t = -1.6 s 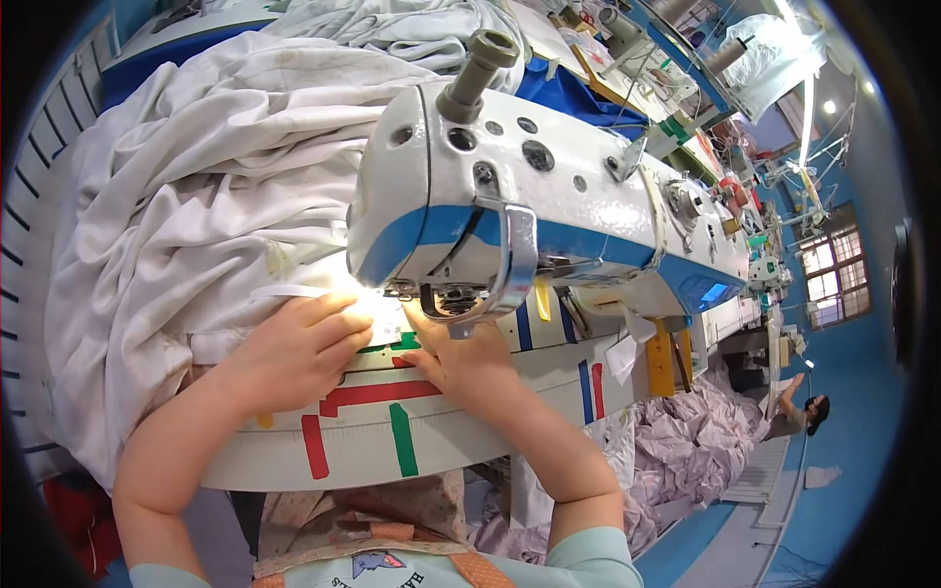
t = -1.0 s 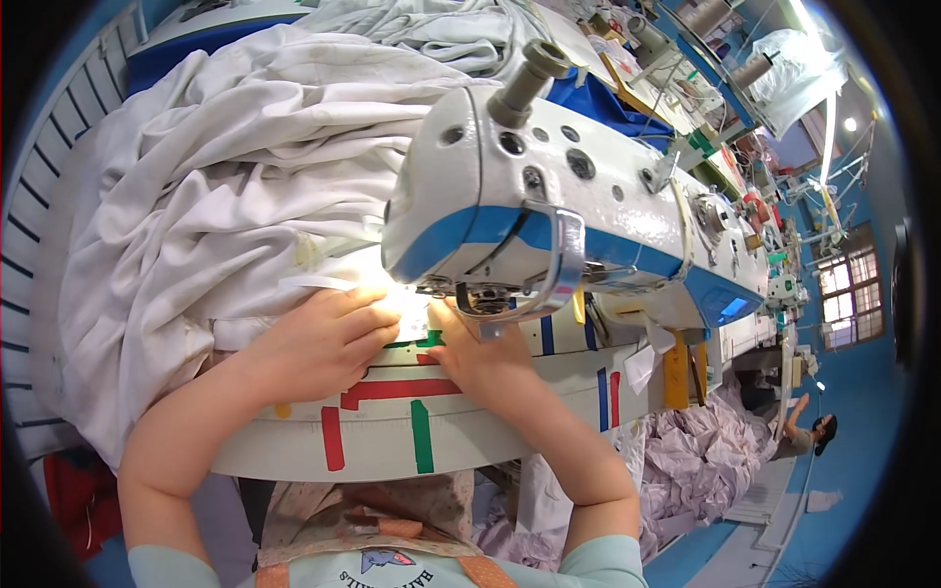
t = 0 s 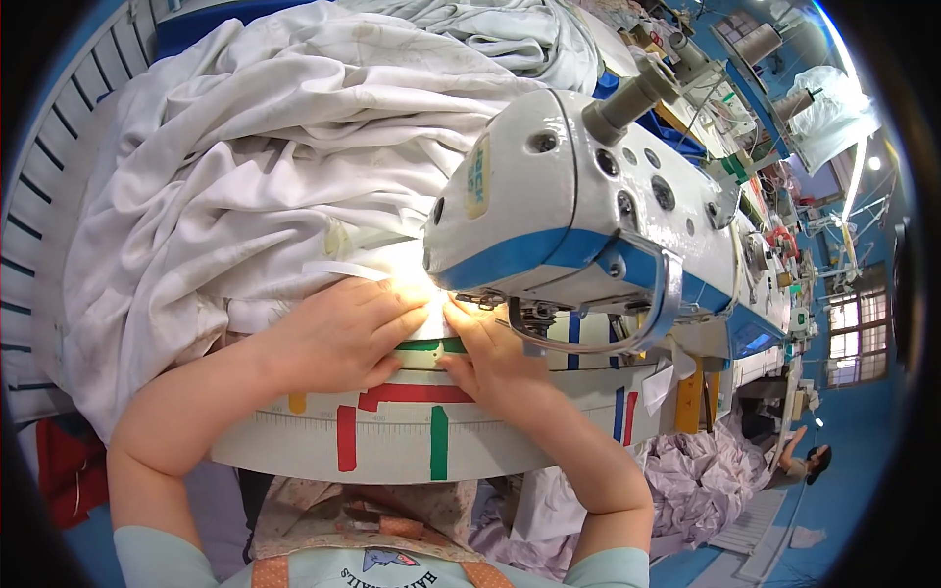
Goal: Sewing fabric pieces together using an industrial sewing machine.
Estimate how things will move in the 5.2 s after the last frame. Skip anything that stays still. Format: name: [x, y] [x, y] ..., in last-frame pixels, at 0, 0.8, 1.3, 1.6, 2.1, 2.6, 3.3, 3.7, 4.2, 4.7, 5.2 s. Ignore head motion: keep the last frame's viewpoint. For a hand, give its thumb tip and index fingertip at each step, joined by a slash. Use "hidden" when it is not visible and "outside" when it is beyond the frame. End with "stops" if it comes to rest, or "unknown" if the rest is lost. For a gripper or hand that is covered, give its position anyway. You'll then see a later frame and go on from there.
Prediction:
large white fabric piece with stitched edge: [279, 176] [281, 176] [275, 179] [271, 183] [264, 184] [226, 190] [159, 312] [200, 278] [256, 315] [255, 354] [253, 389]
left hand: [391, 355]/[423, 314] [390, 347]/[422, 312] [388, 339]/[424, 305] [393, 334]/[424, 304] [374, 334]/[409, 304] [163, 353]/[160, 333] [210, 516]/[206, 519] [252, 360]/[266, 329] [255, 478]/[260, 448] [348, 562]/[363, 548] outside
right hand: [445, 362]/[450, 310] [482, 317]/[489, 300] [489, 308]/[497, 282] [494, 306]/[499, 274] [488, 305]/[499, 290] [477, 359]/[481, 341] [270, 471]/[245, 463] [352, 534]/[325, 529] [414, 541]/[400, 535] [420, 537]/[412, 531] [417, 555]/[416, 558]

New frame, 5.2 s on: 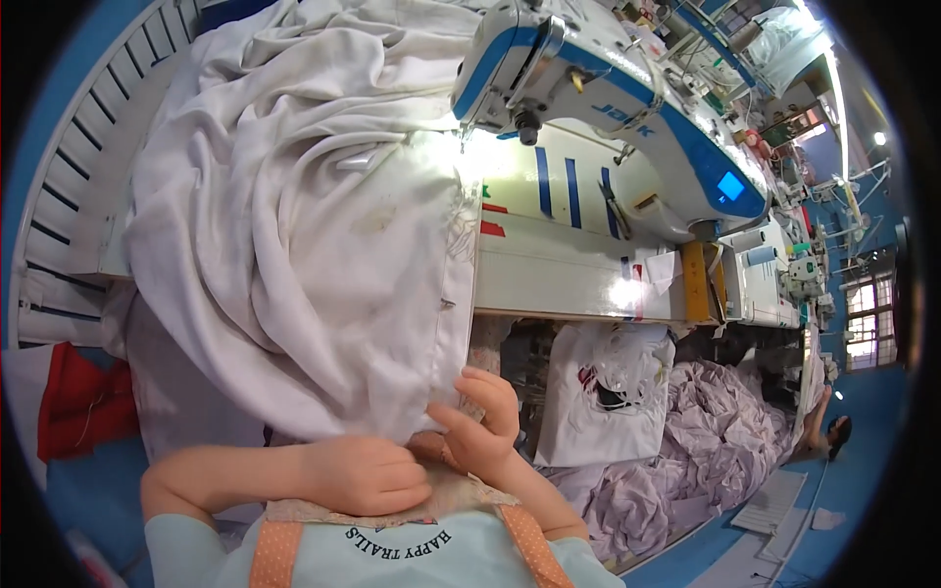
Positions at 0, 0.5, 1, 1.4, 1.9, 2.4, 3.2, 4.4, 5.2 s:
large white fabric piece with stitched edge: [309, 213] [313, 188] [304, 160] [310, 146] [318, 142] [332, 120] [331, 130] [336, 120] [332, 111]
left hand: [405, 488]/[422, 477] [321, 441]/[330, 427] [429, 249]/[453, 230] [428, 249]/[460, 218] [429, 226]/[464, 202] [427, 165]/[437, 135] [422, 245]/[458, 217] [421, 217]/[445, 207] [427, 187]/[445, 176]
right hand: [437, 410]/[437, 399] [446, 398]/[437, 386] [450, 395]/[436, 381] [473, 395]/[460, 382] [472, 381]/[463, 362] [465, 356]/[459, 339] [468, 310]/[461, 299] [478, 259]/[470, 244] [486, 230]/[475, 211]

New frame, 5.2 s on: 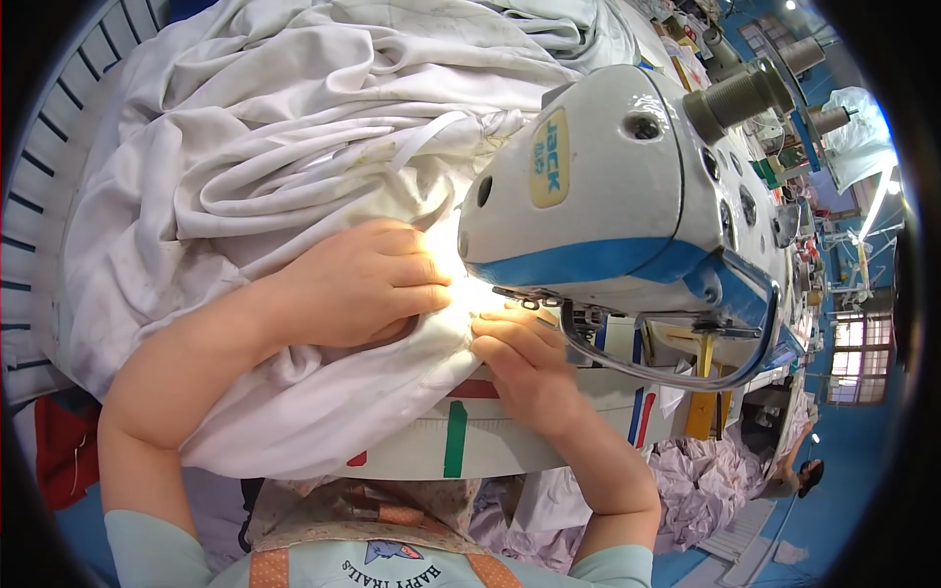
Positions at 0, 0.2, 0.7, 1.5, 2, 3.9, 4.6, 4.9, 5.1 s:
large white fabric piece with stitched edge: [279, 184] [276, 187] [271, 210] [285, 150] [282, 147] [262, 171] [269, 103] [226, 221] [208, 286]
left hand: [415, 313]/[441, 304] [414, 309]/[439, 301] [458, 404]/[476, 363] [409, 317]/[434, 301] [413, 320]/[446, 301] [421, 282]/[446, 273] [165, 150]/[155, 131] [265, 445]/[252, 426] [271, 572]/[268, 532]
right hand: [488, 361]/[477, 345] [492, 356]/[478, 342] [529, 274]/[527, 261] [488, 325]/[474, 295] [488, 323]/[479, 300] [536, 276]/[542, 246] [435, 363]/[435, 336] [295, 111]/[354, 88] [182, 290]/[185, 266]

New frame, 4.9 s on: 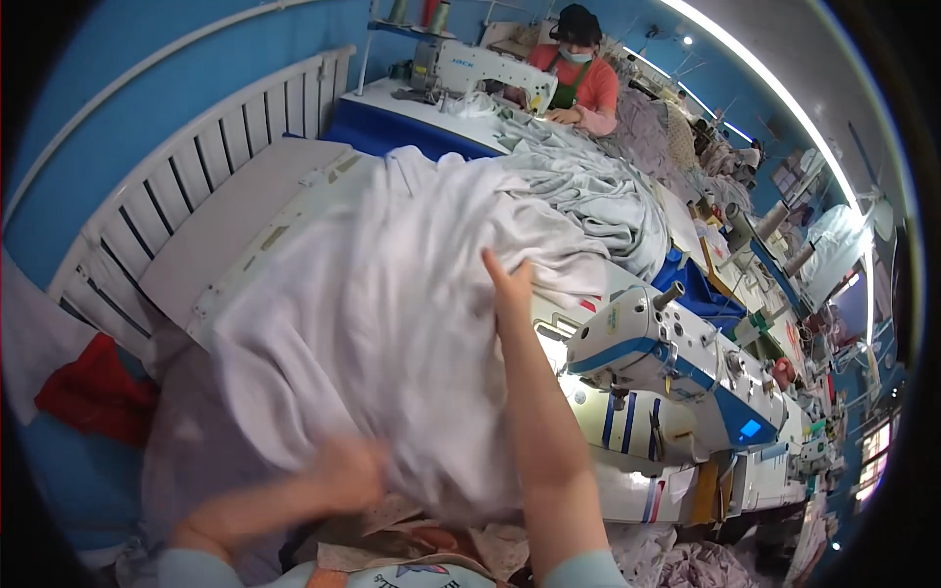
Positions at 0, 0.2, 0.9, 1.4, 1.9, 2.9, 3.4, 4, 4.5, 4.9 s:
large white fabric piece with stitched edge: [412, 316] [405, 348] [359, 569] [477, 563] outside hidden hidden hidden hidden hidden
large pale lilac fabric piece: [198, 441] [198, 441] hidden hidden hidden [230, 447] [193, 439] [205, 475] [224, 465] [238, 461]
left hand: [376, 473]/[368, 458] [361, 556]/[371, 526] [349, 442]/[333, 397] [472, 565]/[487, 514] outside [295, 523]/[272, 501] [232, 508]/[235, 499] outside [259, 441]/[255, 435] [264, 397]/[265, 390]
right hand: [471, 267]/[497, 261] [349, 346]/[352, 332] [373, 521]/[364, 509] [487, 557]/[481, 548] outside [427, 511]/[419, 511] [275, 490]/[253, 451] [299, 527]/[297, 525] [293, 584]/[299, 573] [292, 585]/[294, 575]

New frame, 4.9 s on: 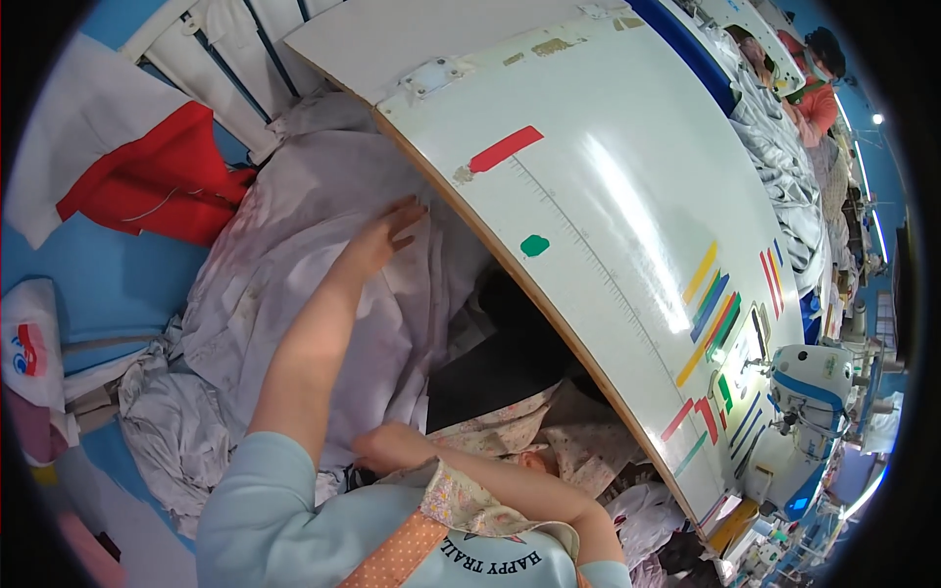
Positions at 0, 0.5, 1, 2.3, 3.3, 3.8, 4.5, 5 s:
large pale lilac fabric piece: [353, 301] [356, 290] [358, 291] [292, 302] [699, 491] [535, 451] [541, 435] [537, 428]
left hand: [401, 222]/[403, 214] [390, 225]/[386, 203] [394, 234]/[386, 216] [381, 359]/[381, 343] [265, 429]/[373, 281] [530, 430]/[569, 399] [582, 470]/[598, 465] [566, 478]/[585, 479]
right hand: [357, 467]/[362, 453] [359, 466]/[366, 456] [356, 467]/[367, 456] [430, 352]/[417, 333] [774, 540]/[786, 539] [598, 498]/[610, 483] [728, 523]/[727, 522] [611, 524]/[629, 512]

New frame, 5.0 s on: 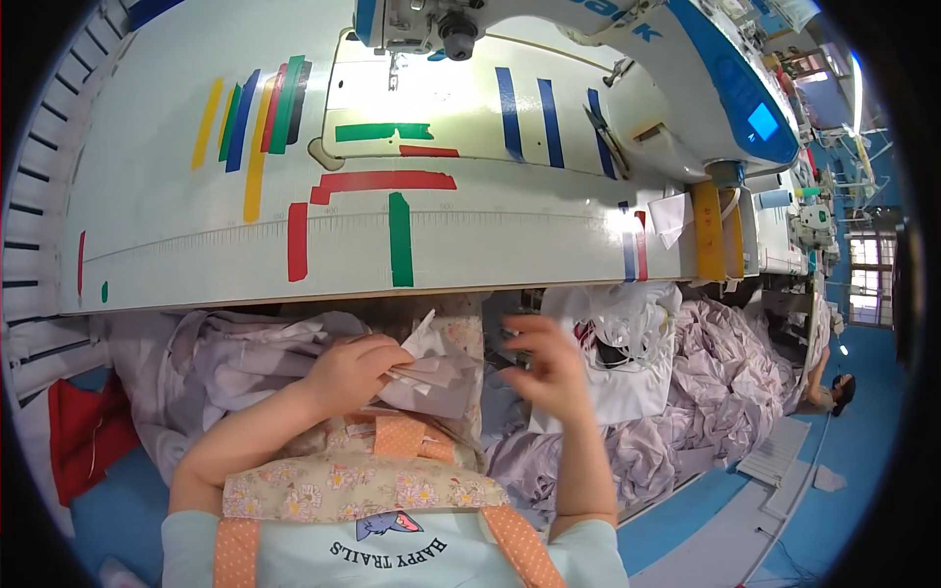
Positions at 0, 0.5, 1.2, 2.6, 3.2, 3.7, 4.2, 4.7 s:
small thin dark hand tool: [515, 331] [472, 371] [483, 364] [492, 363] [509, 357] [509, 349] [502, 353] [519, 346]
left hand: [386, 374]/[404, 360] [384, 374]/[402, 360] [402, 382]/[404, 368] [411, 380]/[413, 372] [410, 376]/[409, 369] [411, 375]/[403, 370] [414, 378]/[429, 373] [417, 420]/[426, 408]
right hand: [516, 371]/[521, 343] [436, 387]/[426, 356] [450, 363]/[447, 353] [466, 364]/[454, 360] [464, 366]/[457, 353] [464, 358]/[469, 356] [467, 358]/[459, 354] [475, 352]/[478, 346]

